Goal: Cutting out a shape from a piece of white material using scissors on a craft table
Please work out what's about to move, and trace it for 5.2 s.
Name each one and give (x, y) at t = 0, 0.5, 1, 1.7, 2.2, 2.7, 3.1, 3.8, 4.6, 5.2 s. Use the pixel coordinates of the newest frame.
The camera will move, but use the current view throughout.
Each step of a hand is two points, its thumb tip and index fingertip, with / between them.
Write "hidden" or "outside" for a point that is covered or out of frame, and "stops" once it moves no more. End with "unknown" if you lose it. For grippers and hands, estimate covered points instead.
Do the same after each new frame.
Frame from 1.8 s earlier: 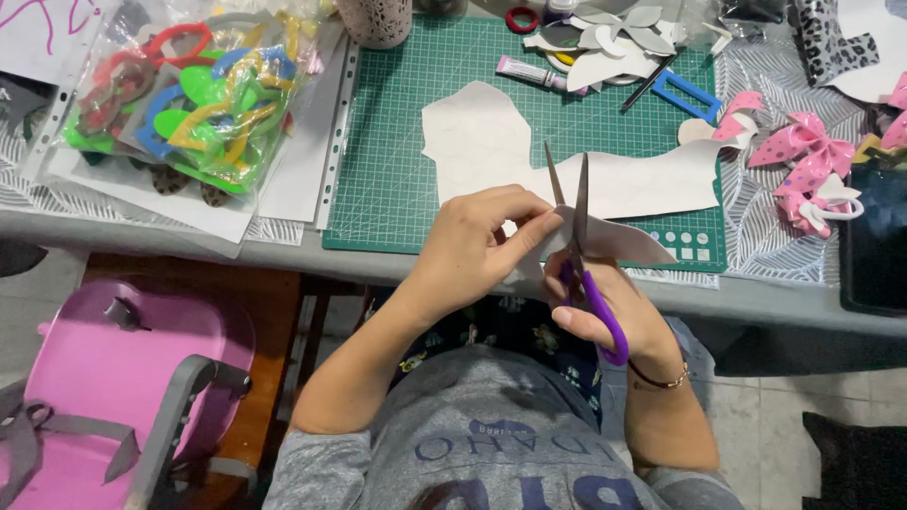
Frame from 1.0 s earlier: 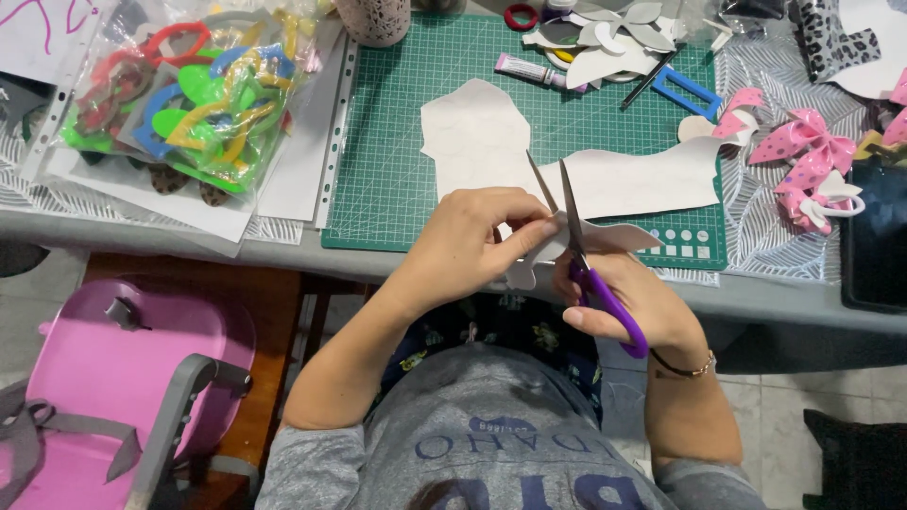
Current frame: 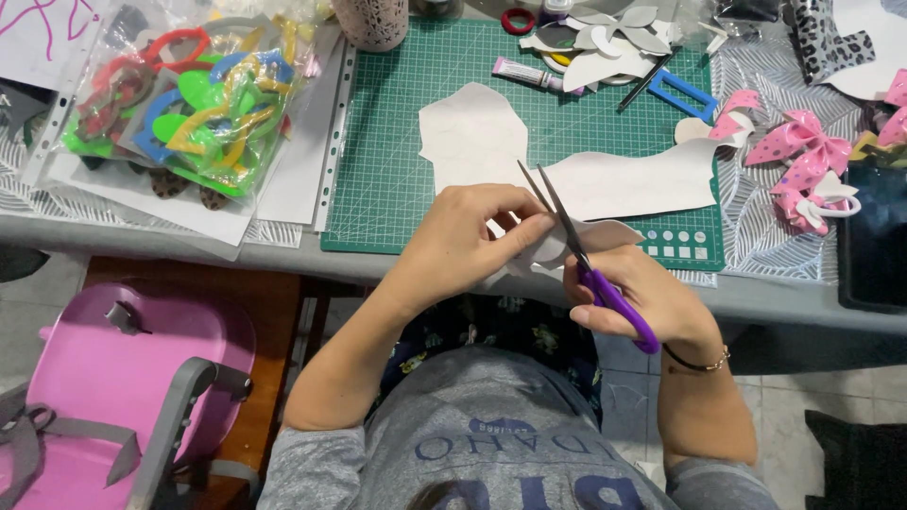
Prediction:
purple-handled scissors: (582, 261) (561, 257) (548, 236) (608, 248) (658, 238) (665, 206) (626, 148) (659, 197) (560, 269) (561, 270)
white material piece with traced outline: (598, 235) (593, 211) (555, 208) (546, 244) (555, 213) (558, 194) (545, 207) (528, 152) (539, 159) (542, 159)
small white two-lobed cutout: (543, 251) (548, 261) (528, 233) (380, 115) (382, 133) stops
left hand: (550, 220)/(549, 226) (552, 211)/(553, 227) (530, 189)/(534, 206) (419, 106)/(390, 80) (534, 190)/(530, 182) (527, 186)/(522, 183) (531, 227)/(511, 253) (542, 204)/(534, 237) (547, 216)/(506, 253) (553, 220)/(511, 256)
right hand: (562, 318)/(588, 308) (523, 303)/(536, 320) (512, 263)/(530, 286) (559, 268)/(593, 277) (597, 248)/(621, 264) (591, 219)/(619, 232) (585, 163)/(607, 175) (580, 204)/(612, 221) (522, 325)/(532, 304) (523, 330)/(535, 315)

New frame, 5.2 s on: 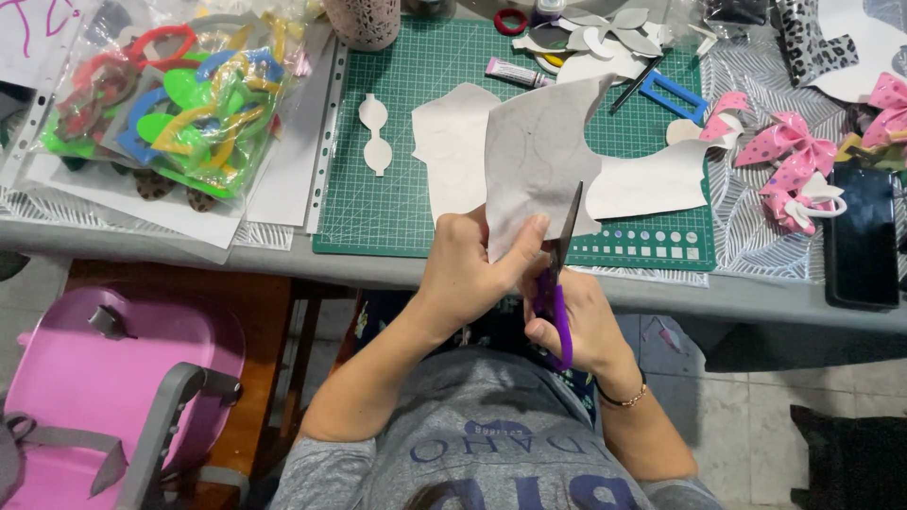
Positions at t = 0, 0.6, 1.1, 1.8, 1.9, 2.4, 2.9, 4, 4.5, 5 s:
purple-handled scissors: (557, 272) (560, 272) (560, 272) (571, 269) (571, 268) (570, 268) (572, 270) stops
white material piece with traced outline: (539, 162) (540, 161) (537, 161) (517, 183) (518, 187) (515, 192) (516, 193) (512, 189) (524, 191) (520, 192)
left hand: (550, 223)/(508, 259) (546, 225)/(504, 261) (544, 228)/(505, 262) (575, 225)/(522, 180) (568, 224)/(517, 173) (559, 232)/(507, 181) (566, 235)/(515, 188) (569, 229)/(513, 178) (559, 228)/(520, 227) (560, 236)/(523, 214)
right hand: (519, 333)/(530, 317) (522, 324)/(536, 309) (520, 321)/(536, 310) (541, 323)/(534, 308) (541, 321)/(532, 307) (547, 326)/(524, 304) (554, 325)/(536, 311) (545, 324)/(542, 314) (548, 342)/(536, 309) (552, 338)/(549, 325)

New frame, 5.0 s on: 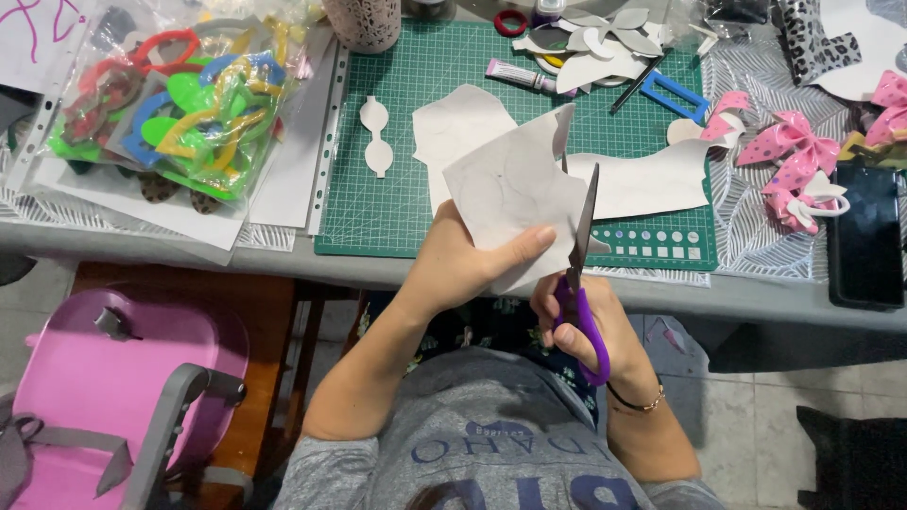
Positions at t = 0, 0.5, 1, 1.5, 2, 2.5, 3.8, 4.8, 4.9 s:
purple-handled scissors: (575, 275) (574, 277) (574, 280) (573, 282) (572, 282) (573, 287) (573, 290) (582, 294) (584, 294)
white material piece with traced outline: (519, 191) (520, 193) (521, 193) (528, 202) (528, 198) (538, 206) (543, 213) stops
left hand: (559, 235)/(522, 214) (558, 241)/(525, 214) (552, 239)/(526, 223) (549, 235)/(504, 254) (545, 236)/(499, 253) (545, 248)/(491, 266) (537, 256)/(491, 264) (535, 258)/(501, 267) (537, 258)/(504, 265)
right hand: (552, 337)/(549, 324) (552, 336)/(544, 317) (553, 343)/(555, 332) (549, 352)/(550, 321) (550, 344)/(561, 332) (552, 361)/(554, 335) (559, 354)/(568, 340) (568, 355)/(596, 339) (567, 352)/(593, 337)

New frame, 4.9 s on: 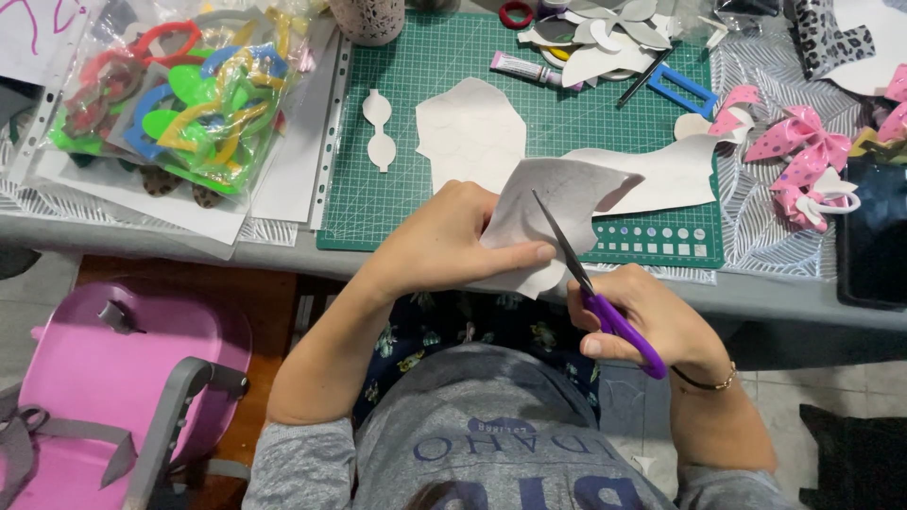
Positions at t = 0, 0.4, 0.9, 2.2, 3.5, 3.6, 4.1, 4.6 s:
purple-handled scissors: (587, 290) (578, 290) (570, 294) (562, 293) (577, 248) (576, 250) (576, 254) (576, 240)
white material piece with traced outline: (550, 213) (540, 219) (536, 226) (519, 236) (544, 256) stops
left hand: (540, 254)/(506, 261) (546, 243)/(501, 269) (544, 247)/(492, 272) (542, 220)/(507, 228) (549, 226)/(526, 250) (549, 228)/(522, 251) (554, 222)/(529, 240) (548, 224)/(522, 249)
right hand: (569, 350)/(596, 334) (534, 336)/(554, 336) (526, 330)/(536, 318) (525, 314)/(547, 322) (509, 329)/(514, 306) (517, 334)/(521, 309) (528, 334)/(526, 306) (497, 334)/(503, 315)

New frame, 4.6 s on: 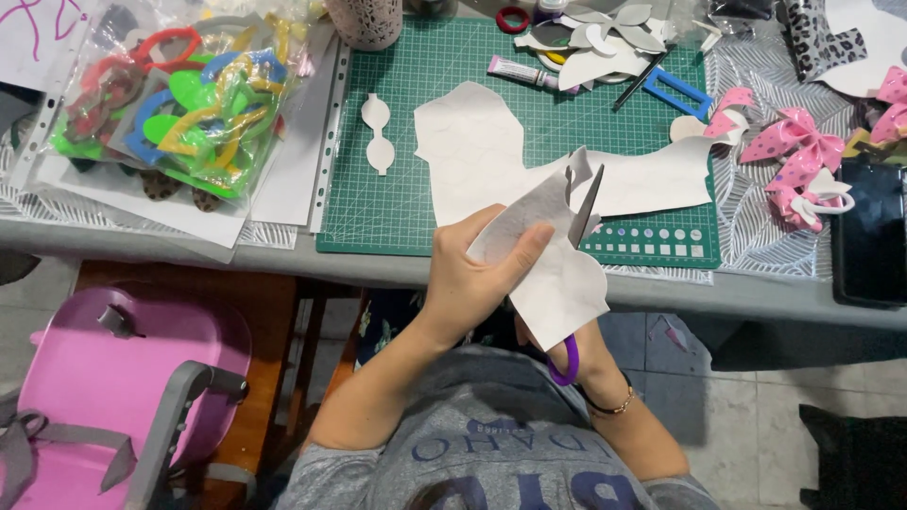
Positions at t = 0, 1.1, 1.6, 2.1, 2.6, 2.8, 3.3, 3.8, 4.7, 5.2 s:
purple-handled scissors: (575, 244) (574, 258) (572, 268) (569, 278) (566, 279) (568, 279) (567, 278) (573, 281) (583, 280) (584, 279)
white material piece with traced outline: (547, 261) (540, 265) (535, 273) (527, 273) (520, 275) (517, 276) (515, 278) (509, 278) (503, 278) (508, 272)
left hand: (548, 228)/(523, 253) (550, 234)/(511, 267) (553, 239)/(520, 269) (549, 240)/(515, 265) (551, 242)/(521, 265) (551, 245)/(523, 265) (549, 246)/(540, 250) (545, 247)/(541, 246) (555, 249)/(546, 247) (557, 236)/(547, 237)
right hand: (498, 337)/(503, 319) (525, 337)/(536, 346) (537, 344)/(540, 327) (529, 342)/(547, 353) (532, 325)/(534, 317) (541, 330)/(552, 340) (538, 325)/(555, 318) (544, 330)/(572, 327) (561, 334)/(587, 325) (561, 330)/(588, 328)

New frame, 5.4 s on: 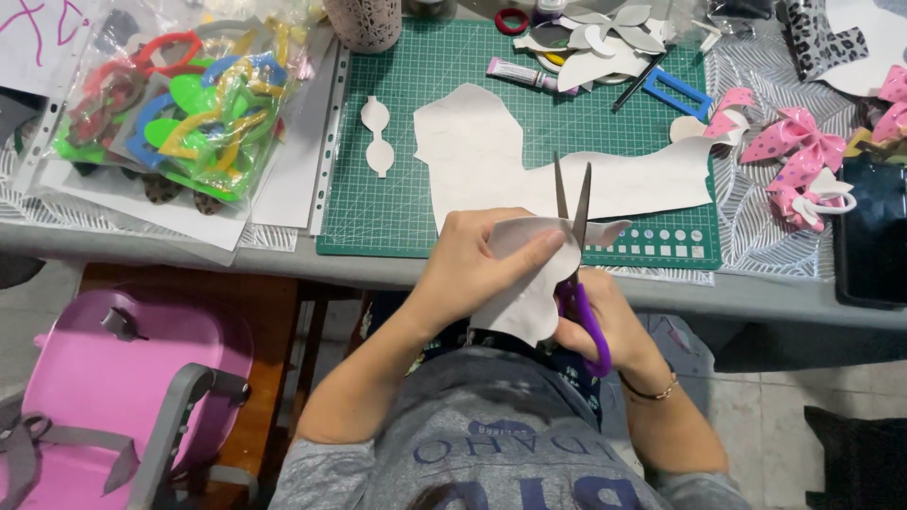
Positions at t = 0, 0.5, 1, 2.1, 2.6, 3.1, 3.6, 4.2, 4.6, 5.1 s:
purple-handled scissors: (575, 276) (569, 275) (573, 266) (581, 267) (595, 260) (579, 255) (572, 268) stops
white material piece with traced outline: (530, 280) (527, 278) (530, 269) (495, 254) (507, 199) (534, 167) (555, 149) (566, 150) stops
left hand: (558, 237)/(560, 236) (555, 234)/(553, 240) (560, 235)/(553, 230) (532, 234)/(520, 225) (458, 116)/(520, 155) (575, 219)/(546, 251) (542, 220)/(515, 241) stops
right hand: (541, 322)/(561, 315) (530, 315)/(534, 296) (534, 305)/(555, 304) (563, 317)/(589, 309) (564, 308)/(593, 316) (536, 285)/(557, 288) (540, 312)/(555, 296) (543, 316)/(555, 296) (545, 316)/(563, 308) (542, 311)/(563, 309)

